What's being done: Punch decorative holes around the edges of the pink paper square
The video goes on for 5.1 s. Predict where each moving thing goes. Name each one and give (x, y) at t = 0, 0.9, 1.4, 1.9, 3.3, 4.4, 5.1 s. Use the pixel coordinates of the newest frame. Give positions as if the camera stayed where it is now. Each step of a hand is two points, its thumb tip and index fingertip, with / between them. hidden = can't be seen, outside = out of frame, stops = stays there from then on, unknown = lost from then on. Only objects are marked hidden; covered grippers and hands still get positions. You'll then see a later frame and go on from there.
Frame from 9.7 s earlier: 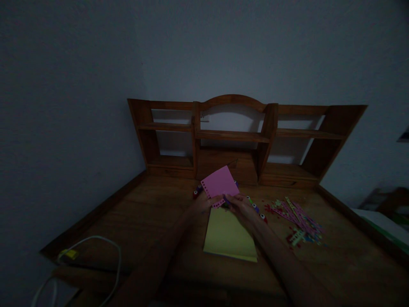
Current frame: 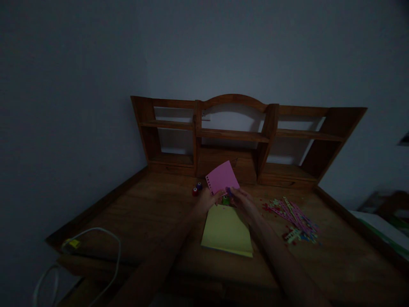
left hand: (225, 191)/(222, 193) (222, 188)/(222, 190) (222, 188)/(223, 189) (222, 188)/(222, 191) (223, 189)/(223, 191) (218, 185)/(221, 193) (224, 190)/(223, 193)

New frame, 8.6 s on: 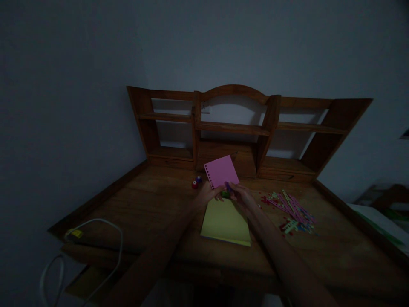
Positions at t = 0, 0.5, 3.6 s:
left hand: (227, 187)/(225, 187) (227, 189)/(226, 185) (218, 178)/(217, 178)

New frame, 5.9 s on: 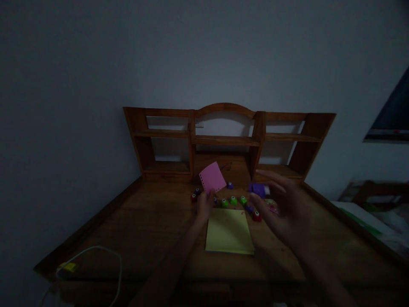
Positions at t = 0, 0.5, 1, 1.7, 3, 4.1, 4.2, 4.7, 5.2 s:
pink paper square: (212, 178) (214, 178) (218, 176) (226, 185) (225, 184) (228, 185) stops
purple craft punch: (259, 191) (271, 198) (288, 208) (255, 189) (247, 198) (242, 199) stops
left hand: (215, 190)/(216, 195) (217, 189)/(217, 195) (223, 187)/(223, 193) (229, 191)/(236, 196) (233, 196)/(230, 194) (234, 198)/(232, 200) stops

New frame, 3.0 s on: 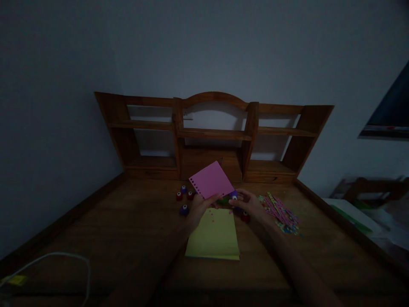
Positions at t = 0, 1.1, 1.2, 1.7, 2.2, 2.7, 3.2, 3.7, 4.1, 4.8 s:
pink paper square: (212, 182) (215, 183) (216, 184) (216, 185) (216, 185) (216, 185) (217, 187) (219, 187) (216, 185) (215, 184)
left hand: (219, 194)/(216, 193) (221, 197)/(219, 199) (222, 198)/(219, 199) (223, 199)/(220, 199) (223, 199)/(220, 198) (222, 200)/(220, 198) (223, 201)/(220, 201) (224, 201)/(223, 203) (223, 198)/(220, 200) (217, 195)/(217, 204)
right hand: (231, 202)/(232, 194) (228, 206)/(226, 196) (228, 204)/(227, 196) (229, 203)/(226, 199) (230, 204)/(226, 200) (229, 202)/(226, 200) (229, 204)/(227, 201) (230, 203)/(228, 200) (228, 203)/(227, 195) (233, 195)/(232, 194)

